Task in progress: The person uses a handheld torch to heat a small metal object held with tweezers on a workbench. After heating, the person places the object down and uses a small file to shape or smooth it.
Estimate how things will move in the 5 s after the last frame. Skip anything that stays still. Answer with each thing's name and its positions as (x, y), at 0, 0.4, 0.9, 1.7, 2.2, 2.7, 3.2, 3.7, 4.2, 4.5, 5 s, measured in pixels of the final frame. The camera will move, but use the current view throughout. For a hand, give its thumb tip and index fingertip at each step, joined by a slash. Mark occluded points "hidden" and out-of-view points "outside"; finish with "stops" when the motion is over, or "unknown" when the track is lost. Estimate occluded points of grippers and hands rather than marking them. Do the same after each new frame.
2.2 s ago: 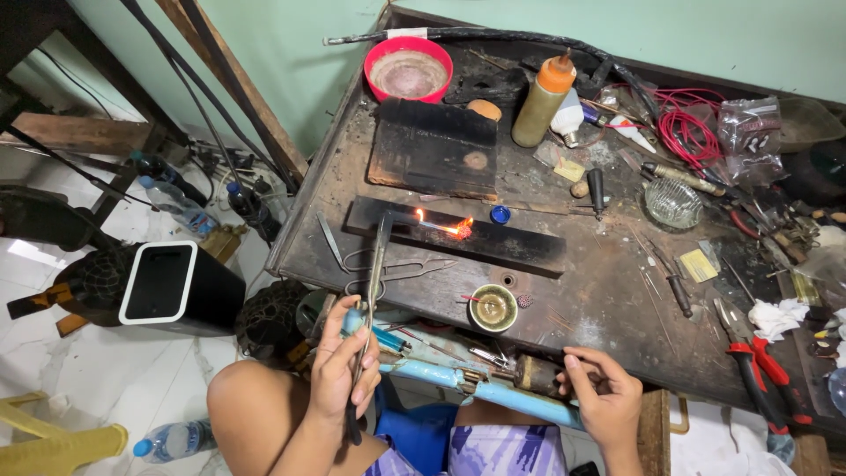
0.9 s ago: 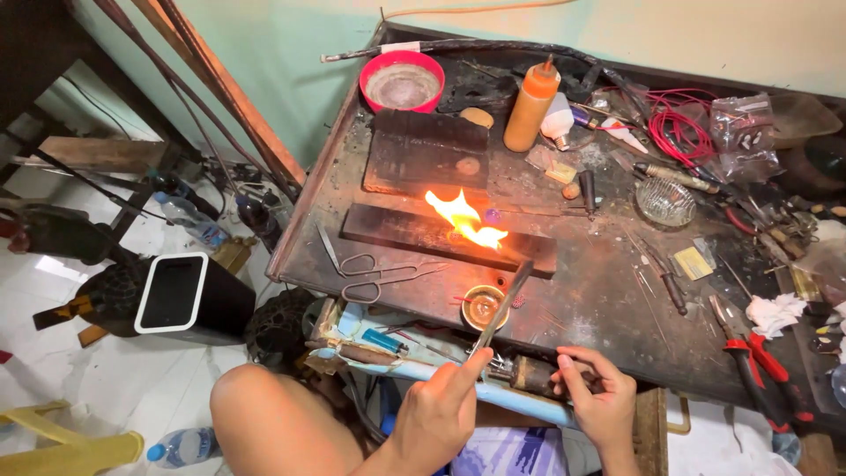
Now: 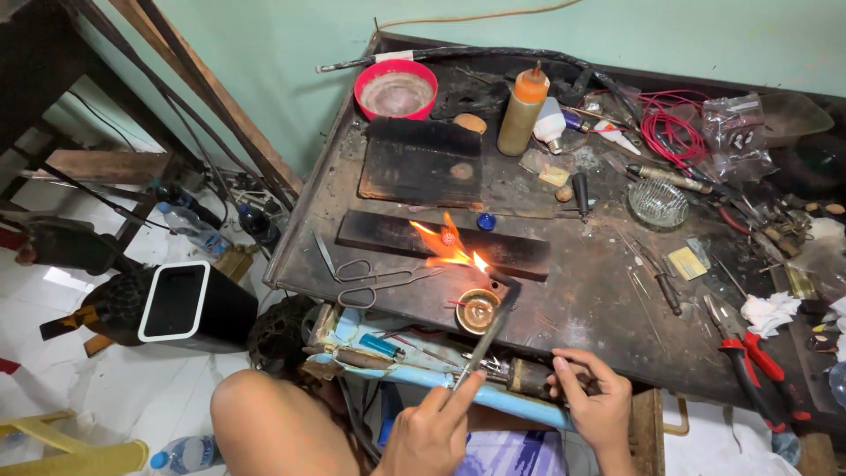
handheld gas torch: (484, 344) (493, 325) (512, 344) (500, 327) (496, 321) (489, 314) (486, 314) (486, 314) (498, 323) (489, 314) (494, 312)
left hand: (457, 410)/(481, 373) (467, 403)/(488, 362) (488, 414)/(510, 379) (475, 400)/(497, 361) (469, 399)/(493, 355) (470, 386)/(489, 346) (470, 383)/(488, 344) (467, 380)/(488, 343) (470, 402)/(496, 359) (471, 383)/(487, 346) (477, 383)/(496, 344)

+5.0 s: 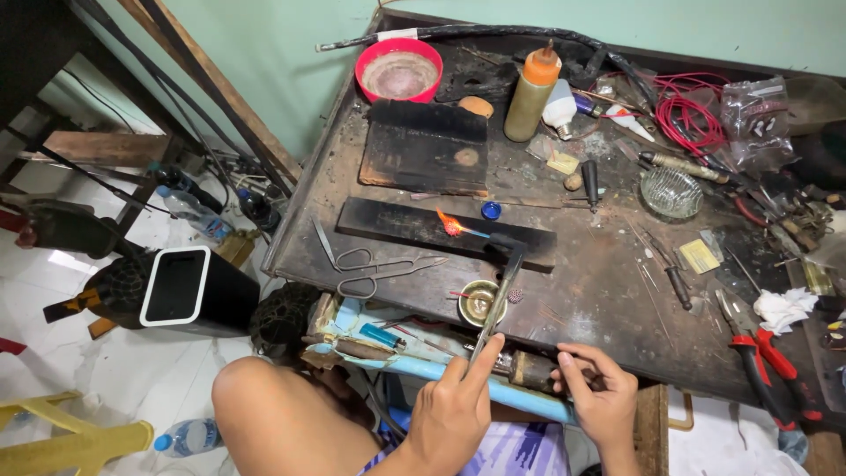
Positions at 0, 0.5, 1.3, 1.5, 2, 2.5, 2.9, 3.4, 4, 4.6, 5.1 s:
left hand: (479, 376)/(499, 337) (476, 377)/(496, 338) (475, 382)/(493, 344) (472, 378)/(490, 341) (472, 374)/(492, 337) (471, 375)/(491, 336) (469, 374)/(488, 335) (469, 372)/(487, 333) (469, 373)/(487, 333) (467, 372)/(487, 332) (462, 367)/(483, 330)

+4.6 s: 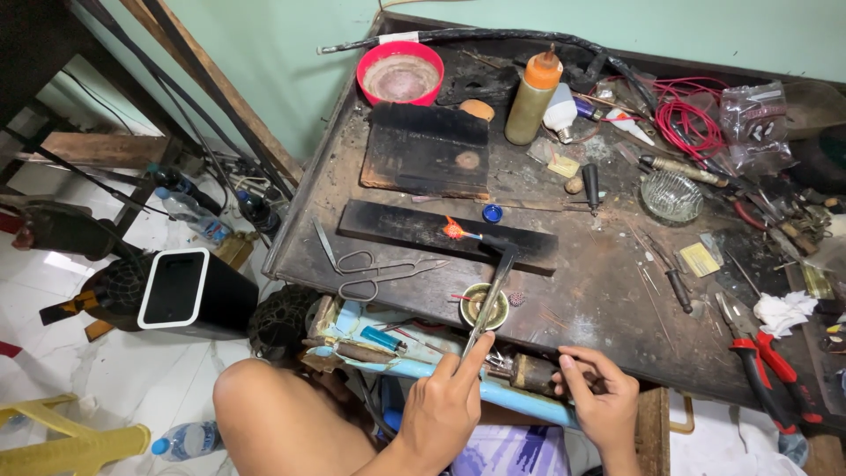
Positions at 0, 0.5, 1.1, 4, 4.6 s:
handheld gas torch: (488, 304) (486, 303) (146, 156) hidden hidden
blue-lined tool drawer: (432, 353) (432, 353) (432, 353) (446, 366) (465, 388)
left hand: (468, 375)/(488, 335) (463, 370)/(485, 333) (162, 187)/(147, 162) unknown
right hand: (565, 360)/(559, 353) (565, 360)/(559, 353) (563, 359)/(557, 353) (489, 412)/(497, 382) (460, 441)/(476, 430)

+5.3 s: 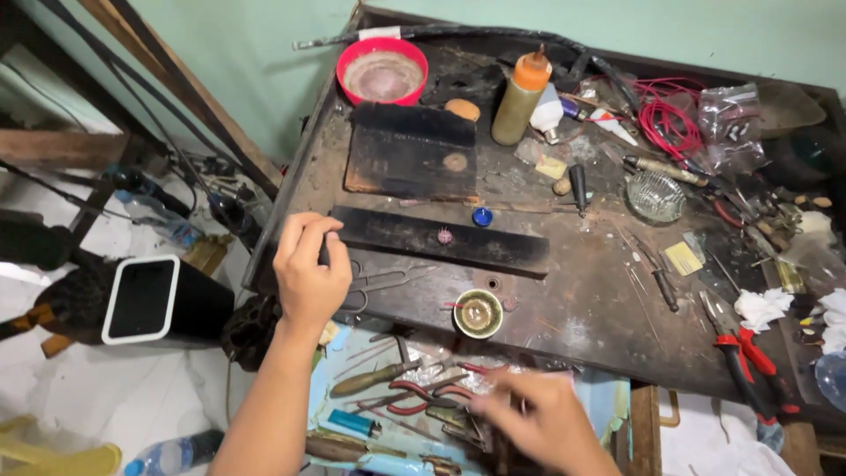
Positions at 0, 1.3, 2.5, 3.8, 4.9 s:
small round metal ornament: (444, 237) (444, 237) (495, 242) (509, 270) (515, 283)
metal tweezers: hidden (432, 234) (468, 249) (483, 275) (492, 288)
left hand: (323, 233)/(336, 227) (412, 244)/(421, 235) (452, 255)/(455, 252) (464, 288)/(466, 294) (458, 303)/(468, 297)
right hand: (474, 407)/(478, 392) (526, 321)/(522, 324) (605, 312)/(588, 304) (593, 310)/(583, 306) (619, 324)/(600, 304)

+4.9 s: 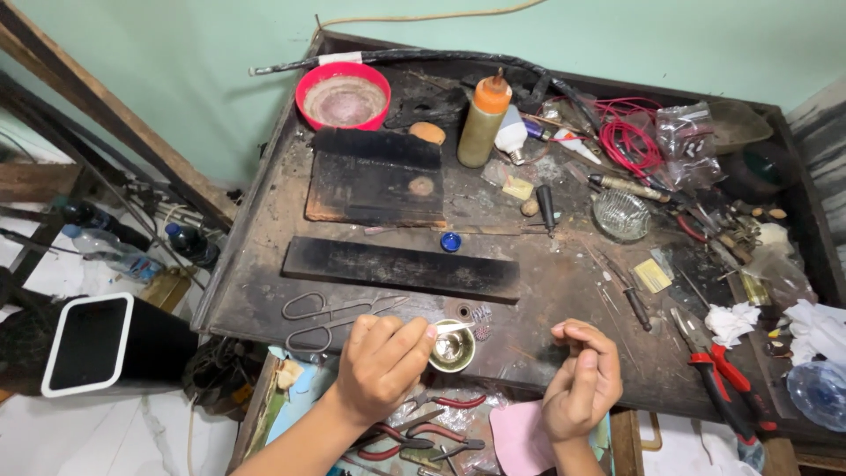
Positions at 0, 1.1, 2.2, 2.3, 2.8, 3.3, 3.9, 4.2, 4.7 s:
small round metal ornament: (480, 317) (553, 291) (546, 291) stops
metal tweezers: (452, 328) (543, 285) (409, 313) (412, 316) (380, 321) stops
small red-handled pliers: (430, 439) (430, 439) (430, 439) (430, 439) (430, 439) (430, 439) (430, 439) (455, 446) (469, 447)
left hand: (419, 343)/(431, 335) (506, 292)/(515, 291) (389, 323)/(388, 321) (391, 323)/(391, 317) (457, 374)/(454, 318) (453, 365)/(444, 340) (418, 462)/(431, 430) (400, 453)/(421, 446) (452, 464)/(455, 438)
right hand: (591, 353)/(571, 332) (664, 385)/(653, 347) (525, 354)/(520, 334) (531, 354)/(524, 339) (529, 347)/(527, 333) (548, 336)/(533, 324) (528, 340)/(527, 332) (523, 341)/(530, 327) (525, 346)/(538, 326)

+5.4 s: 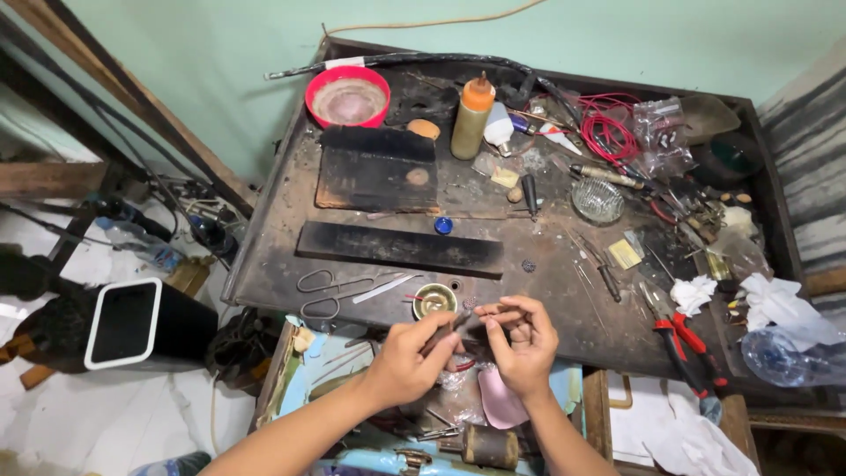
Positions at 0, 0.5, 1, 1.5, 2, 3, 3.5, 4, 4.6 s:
small red-handled pliers: (452, 328) (454, 326) (456, 336) (457, 334) (452, 332) (452, 341) (451, 340) (450, 349) (450, 350)
left hand: (455, 340)/(461, 326) (455, 340)/(462, 321) (460, 346)/(468, 328) (459, 344)/(465, 328) (452, 345)/(461, 327) (446, 352)/(461, 334) (446, 351)/(462, 336) (446, 353)/(460, 343) (444, 354)/(460, 344)
right hand: (490, 318)/(501, 304) (476, 315)/(493, 298) (482, 332)/(507, 314) (480, 332)/(502, 315) (469, 338)/(471, 329) (466, 345)/(468, 343) (464, 348)/(465, 346) (464, 353)/(465, 350) (462, 356)/(466, 354)

